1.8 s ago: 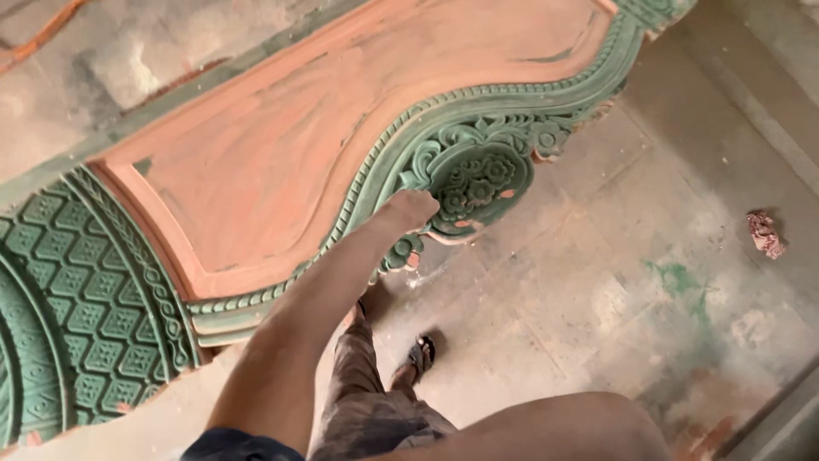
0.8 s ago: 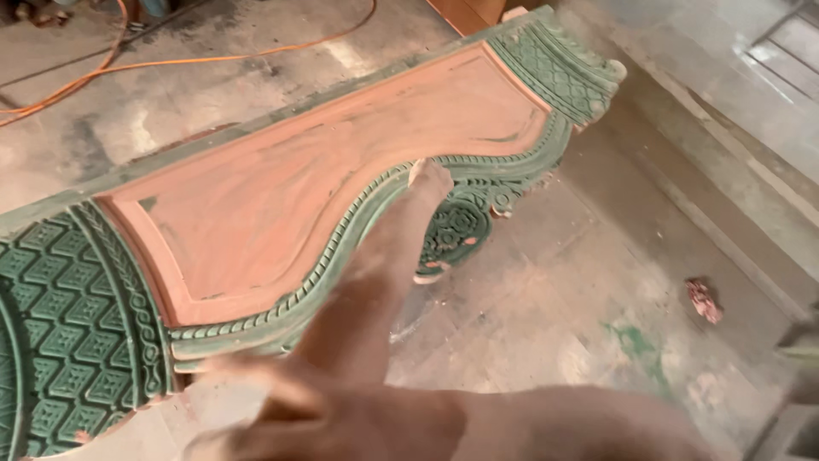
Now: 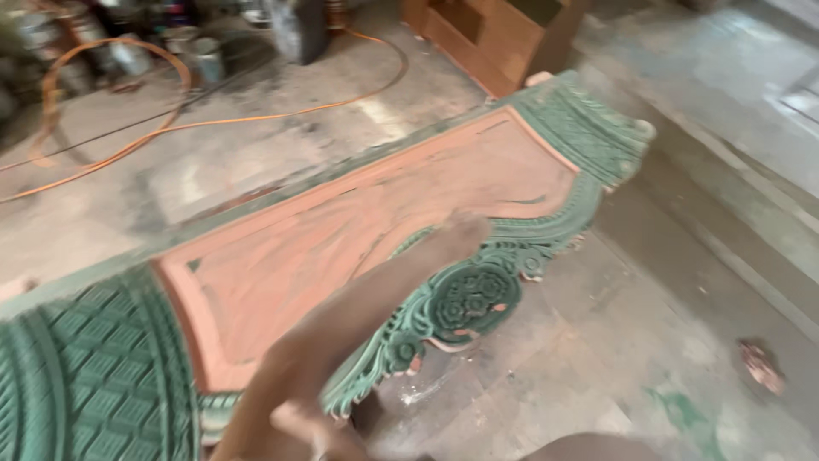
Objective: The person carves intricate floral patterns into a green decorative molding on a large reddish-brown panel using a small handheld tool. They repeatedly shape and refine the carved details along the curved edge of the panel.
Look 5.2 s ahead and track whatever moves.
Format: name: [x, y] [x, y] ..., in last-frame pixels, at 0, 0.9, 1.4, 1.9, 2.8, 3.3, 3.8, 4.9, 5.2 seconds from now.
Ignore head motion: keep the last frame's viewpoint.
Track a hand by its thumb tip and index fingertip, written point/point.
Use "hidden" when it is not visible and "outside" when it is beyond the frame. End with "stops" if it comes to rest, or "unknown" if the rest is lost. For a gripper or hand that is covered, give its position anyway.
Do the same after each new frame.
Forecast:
small gray-green sandpaper piece: hidden [396, 282] [427, 267] [411, 303] [420, 328] [425, 316] [410, 315] stops
left hand: [476, 237]/[479, 236] [481, 266]/[484, 252] [451, 347]/[454, 331] [402, 307]/[402, 305] [416, 365]/[418, 339] [425, 358]/[416, 330] [425, 360]/[417, 336] [427, 370]/[414, 338] [422, 378]/[407, 348]
right hand: [438, 323]/[447, 276] [399, 286]/[405, 289] [426, 269]/[424, 264] [420, 309]/[418, 301] [424, 332]/[421, 325] [425, 317]/[426, 314] [415, 320]/[414, 315] [415, 309]/[416, 309] [411, 323]/[408, 320]

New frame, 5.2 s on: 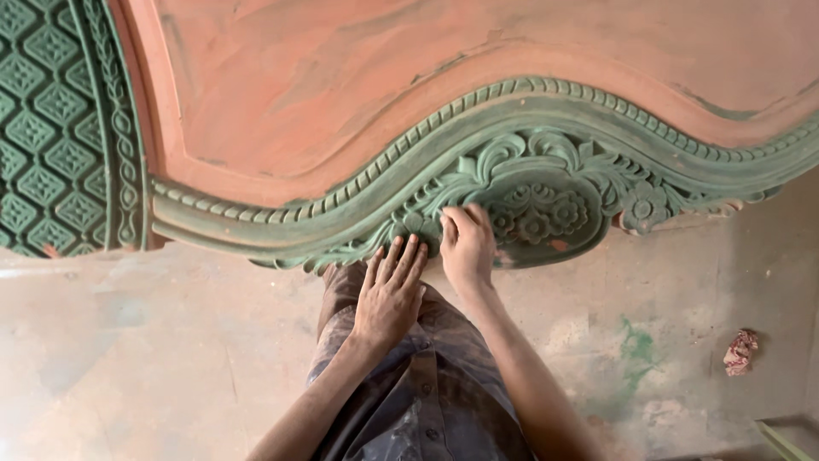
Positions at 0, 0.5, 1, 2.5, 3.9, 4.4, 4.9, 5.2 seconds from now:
small gray-green sandpaper piece: [444, 213] [432, 234] [449, 233] hidden [375, 278] [384, 282] stops
left hand: [419, 287]/[422, 246] [417, 286]/[415, 244] [411, 296]/[405, 269] [393, 281]/[386, 250] [374, 282]/[383, 271] [382, 273]/[386, 263] [392, 281]/[396, 272] [382, 279]/[391, 274]
right hand: [447, 217]/[445, 212] [438, 238]/[437, 234] [450, 241]/[451, 231] [410, 230]/[415, 235] [373, 293]/[376, 280] [389, 293]/[397, 282] stops

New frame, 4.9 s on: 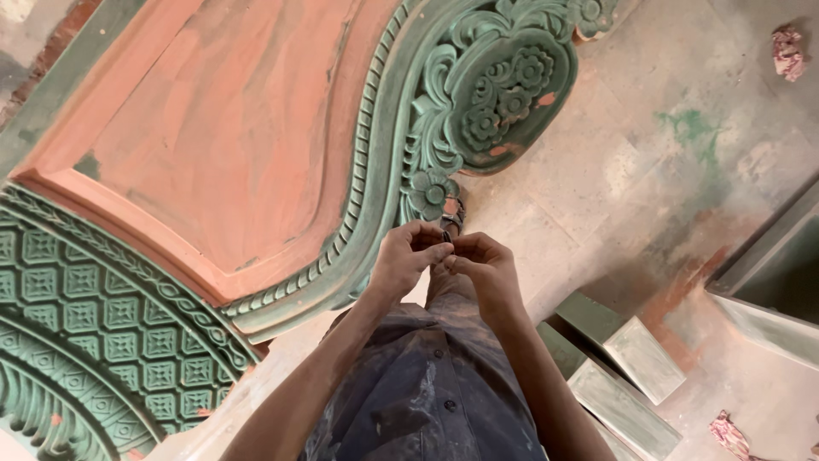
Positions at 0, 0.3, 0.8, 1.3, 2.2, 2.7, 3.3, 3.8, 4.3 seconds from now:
small gray-green sandpaper piece: [447, 246] [445, 250] [439, 243] [438, 219] hidden hidden hidden hidden hidden
left hand: [446, 247]/[443, 237] [438, 252]/[441, 242] [429, 241]/[433, 233] [423, 229]/[426, 222] [397, 213]/[398, 210] [383, 211]/[388, 209] [396, 213]/[398, 207] [413, 226]/[426, 187] [419, 217]/[429, 181]
right hand: [451, 258]/[449, 244] [454, 260]/[449, 249] [443, 259]/[450, 232] [447, 228]/[444, 208] [420, 215]/[450, 180] [404, 196]/[428, 163] [405, 228]/[428, 188] [429, 204]/[451, 171] [427, 221]/[453, 186]

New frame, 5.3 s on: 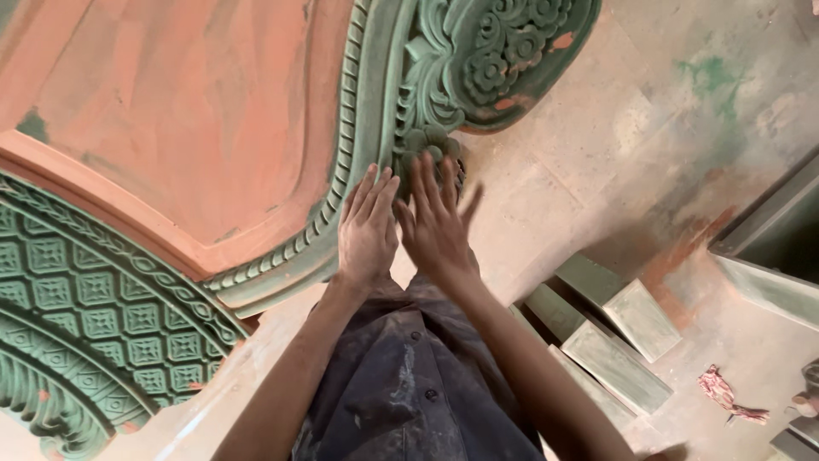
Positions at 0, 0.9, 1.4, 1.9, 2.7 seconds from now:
left hand: [384, 207]/[395, 176] [398, 209]/[403, 173] [397, 227]/[412, 189] [395, 225]/[409, 189] [396, 219]/[407, 181]
right hand: [399, 201]/[418, 158] [404, 190]/[416, 149] [422, 182]/[441, 144] [423, 194]/[449, 156] [425, 216]/[426, 176]

